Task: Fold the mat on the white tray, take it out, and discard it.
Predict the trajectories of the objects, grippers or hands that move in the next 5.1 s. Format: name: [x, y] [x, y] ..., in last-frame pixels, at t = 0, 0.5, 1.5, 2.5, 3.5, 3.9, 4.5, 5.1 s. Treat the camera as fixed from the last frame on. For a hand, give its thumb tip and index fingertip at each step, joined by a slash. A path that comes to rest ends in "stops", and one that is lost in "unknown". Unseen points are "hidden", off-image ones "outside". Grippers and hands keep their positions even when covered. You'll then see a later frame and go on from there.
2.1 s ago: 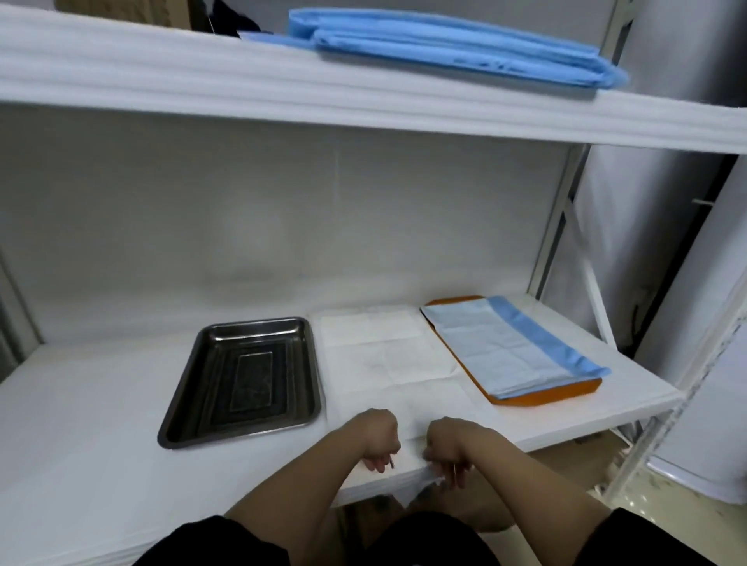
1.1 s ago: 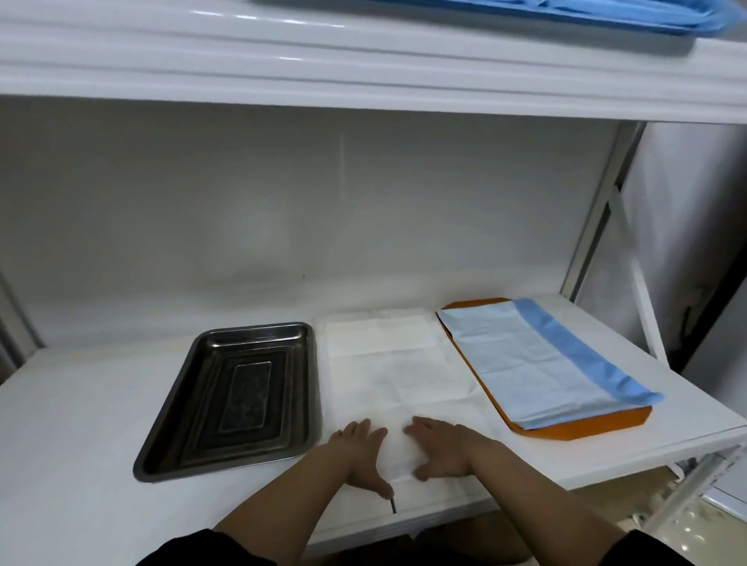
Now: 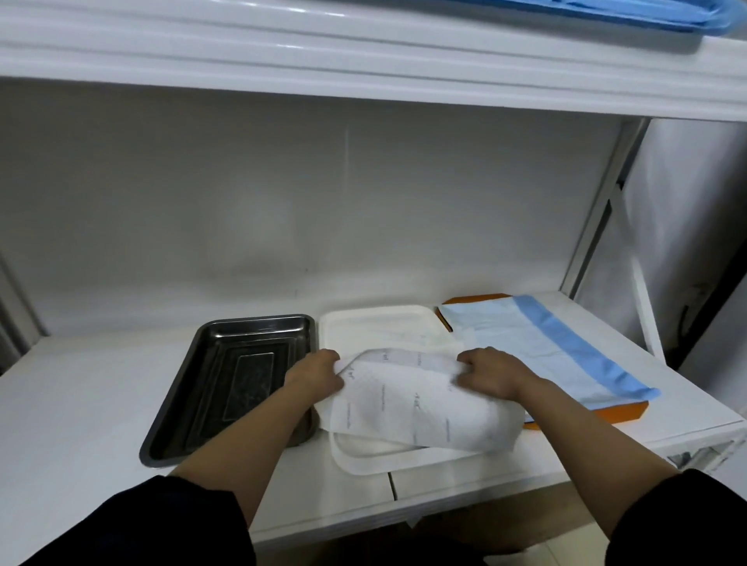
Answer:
white printed mat: [414, 391] [413, 391] [418, 384] [415, 385] [409, 381] [420, 390] [403, 380] [402, 358]
left hand: [337, 376]/[335, 367] [343, 384]/[335, 346] [404, 426]/[398, 389] [425, 439]/[418, 405] [360, 392]/[359, 384] [379, 409]/[371, 380] [502, 428]/[460, 363] [405, 347]/[398, 354]
right hand: [452, 375]/[456, 372] [482, 379]/[478, 376] [424, 414]/[427, 383] [482, 389]/[496, 385] [443, 399]/[457, 404] [498, 393]/[496, 403] [474, 370]/[474, 379] [399, 367]/[381, 370]

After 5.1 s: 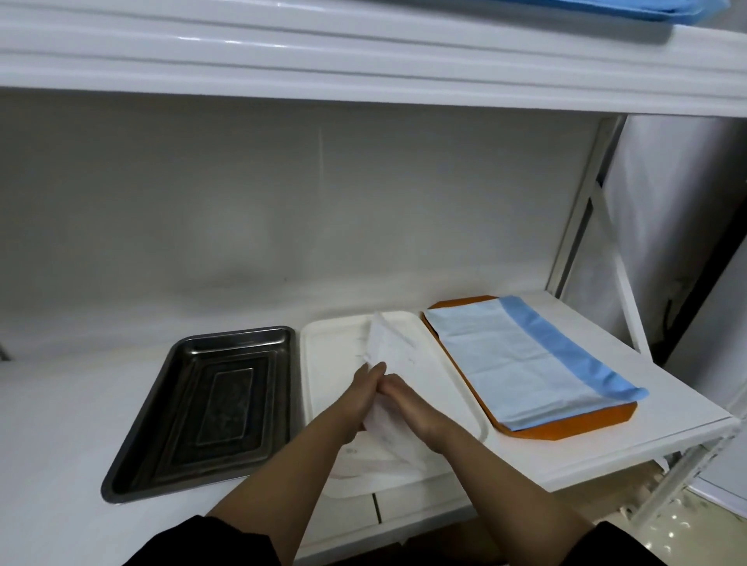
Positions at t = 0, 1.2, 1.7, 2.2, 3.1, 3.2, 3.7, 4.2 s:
white printed mat: [385, 368] [380, 396] [379, 405] [382, 403] [381, 391] [381, 397] [383, 413] [378, 407]
left hand: [385, 359]/[380, 365] [367, 435]/[356, 399] [364, 455]/[355, 427] [381, 468]/[367, 418] [347, 404]/[339, 391] [346, 403]/[334, 377] [351, 414]/[347, 392] [376, 421]/[368, 388]
right hand: [379, 380]/[361, 384] [391, 433]/[390, 402] [406, 491]/[385, 436] [408, 419]/[406, 419] [415, 395]/[418, 378] [415, 398]/[420, 374] [415, 421]/[418, 407] [380, 409]/[382, 391]

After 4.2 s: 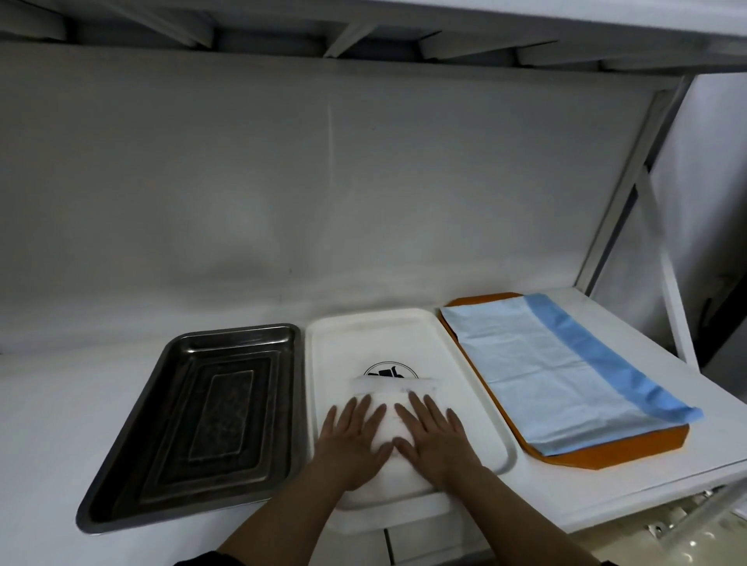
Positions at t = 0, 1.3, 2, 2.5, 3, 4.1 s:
white printed mat: [392, 422] [408, 445] [403, 428] [398, 427] [395, 424] [431, 432]
left hand: [389, 439]/[380, 398] [377, 447]/[371, 448] [355, 421]/[351, 389] [400, 422]/[389, 391] [397, 426]/[391, 391] [393, 424]/[405, 407]
right hand: [395, 431]/[396, 403] [437, 460]/[437, 453] [442, 413]/[446, 396] [406, 427]/[404, 421] [408, 422]/[403, 391] [457, 441]/[454, 430]

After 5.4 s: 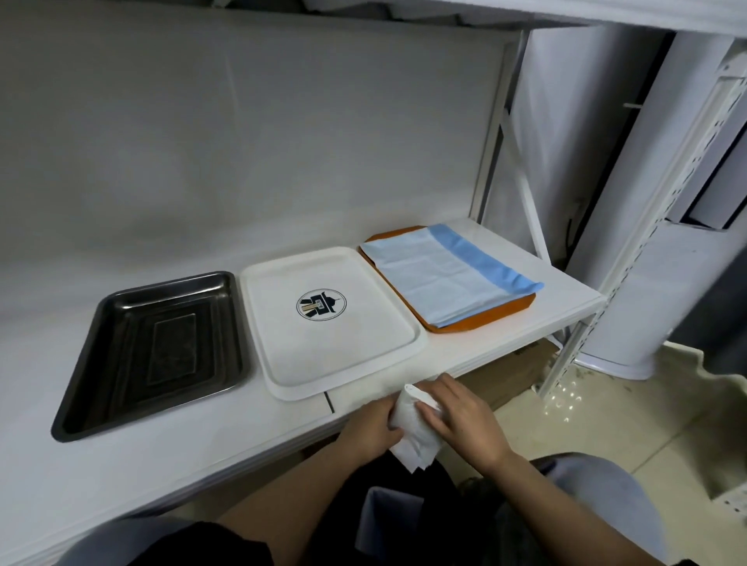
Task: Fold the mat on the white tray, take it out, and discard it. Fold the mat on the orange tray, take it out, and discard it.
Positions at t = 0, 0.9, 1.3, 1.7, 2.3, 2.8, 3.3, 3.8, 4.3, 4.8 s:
white printed mat: [416, 427] [401, 498] [398, 516] [392, 521] [392, 521] hidden hidden hidden hidden hidden
left hand: [398, 427]/[403, 403] [390, 472]/[391, 457] [382, 476]/[380, 456] [381, 476]/[378, 457] [398, 416]/[402, 429] [413, 337]/[412, 336] [437, 311]/[428, 296] [449, 318]/[440, 305] [448, 290]/[442, 285] [437, 274]/[432, 278]
right hand: [418, 401]/[416, 392] [411, 521]/[405, 502] [400, 524]/[391, 503] [417, 518]/[410, 504] [424, 419]/[431, 419] [446, 334]/[447, 339] [477, 293]/[475, 299] [475, 301]/[467, 301] [477, 283]/[472, 284] [471, 311]/[472, 265]

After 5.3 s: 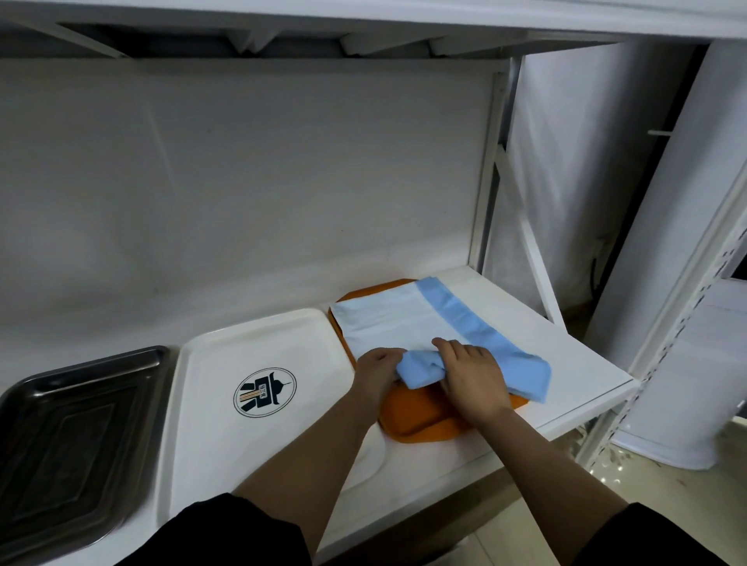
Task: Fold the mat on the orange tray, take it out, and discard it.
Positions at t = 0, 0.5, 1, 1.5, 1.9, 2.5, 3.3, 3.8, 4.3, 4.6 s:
light blue mat with darker blue border: [430, 334] [431, 343] [440, 357] [430, 344] [434, 352] [450, 357] [445, 359] [423, 370] [432, 372] [432, 369]
left hand: [397, 354]/[398, 351] [421, 390]/[419, 348] [435, 443]/[434, 430] [434, 411]/[430, 388] [428, 419]/[440, 396] [453, 397]/[452, 377] [382, 328]/[388, 324] [364, 366]/[349, 345] [366, 361]/[354, 342] [398, 403]/[393, 372]
right hand: [447, 371]/[439, 347] [445, 374]/[445, 387] [504, 442]/[484, 413] [546, 386]/[576, 384] [524, 368]/[536, 379] [588, 336]/[588, 346] [515, 281]/[508, 286] [474, 299]/[466, 309] [420, 356]/[430, 333] [406, 386]/[425, 362]

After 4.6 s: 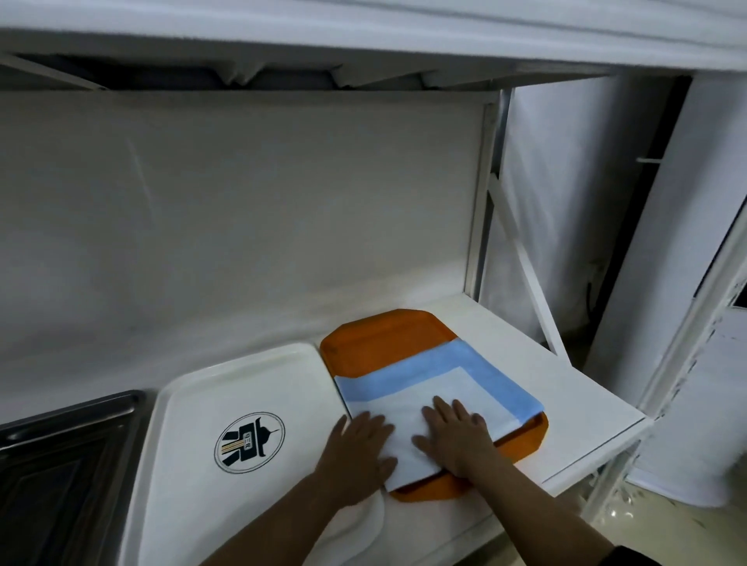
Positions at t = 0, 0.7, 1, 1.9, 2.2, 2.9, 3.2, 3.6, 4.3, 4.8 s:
light blue mat with darker blue border: [432, 408] [431, 411] [429, 411] [426, 399] [399, 412] [384, 460] [343, 481] [281, 461] [279, 471] [265, 517]
left hand: [397, 454]/[390, 416] [375, 492]/[375, 434] [353, 470]/[374, 433] [367, 424]/[374, 396] [373, 399]/[370, 391] [312, 494]/[338, 477] [264, 554]/[296, 523] [194, 451]/[201, 454] [216, 459]/[243, 446] [209, 512]/[204, 460]
right hand: [404, 433]/[424, 402] [385, 481]/[398, 463] [388, 506]/[396, 481] [408, 421]/[410, 416] [418, 403]/[421, 399] [423, 465]/[419, 464] [375, 455]/[380, 428] [303, 419]/[297, 398] [327, 409]/[320, 396] [333, 477]/[361, 432]

